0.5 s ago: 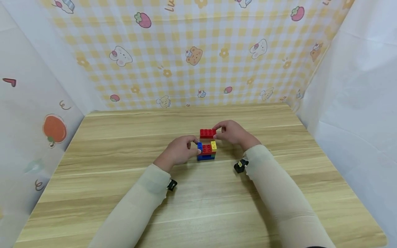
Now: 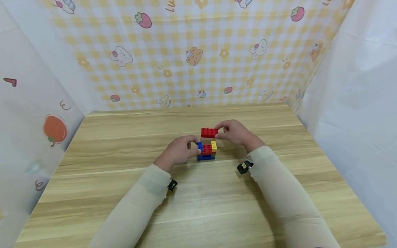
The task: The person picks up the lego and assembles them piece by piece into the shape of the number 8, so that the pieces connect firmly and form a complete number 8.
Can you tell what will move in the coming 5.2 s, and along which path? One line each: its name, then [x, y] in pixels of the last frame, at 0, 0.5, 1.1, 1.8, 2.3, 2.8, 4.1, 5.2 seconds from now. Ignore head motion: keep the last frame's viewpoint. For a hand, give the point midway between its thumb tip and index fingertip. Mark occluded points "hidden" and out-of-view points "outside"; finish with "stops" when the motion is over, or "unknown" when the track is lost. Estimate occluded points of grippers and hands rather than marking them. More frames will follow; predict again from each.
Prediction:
red lego brick: [209, 133] [210, 132] [209, 135] [207, 141] [207, 142] [207, 143] [207, 143] [206, 136]
left hand: [198, 148] [198, 148] [198, 148] [198, 149] [198, 148] [198, 147] [198, 145] [196, 137]
right hand: [212, 134] [214, 133] [214, 136] [211, 142] [211, 143] [211, 143] [211, 144] [210, 141]

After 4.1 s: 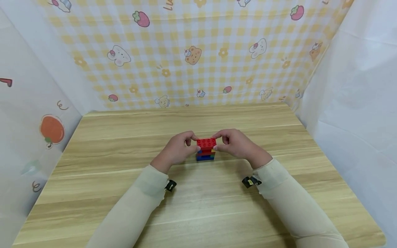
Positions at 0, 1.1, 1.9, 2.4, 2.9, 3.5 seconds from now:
red lego brick: [207, 143] [205, 137] [204, 133] [204, 133] [203, 136] [202, 139]
left hand: [197, 145] [195, 137] [194, 134] [197, 142] [196, 147] [194, 149]

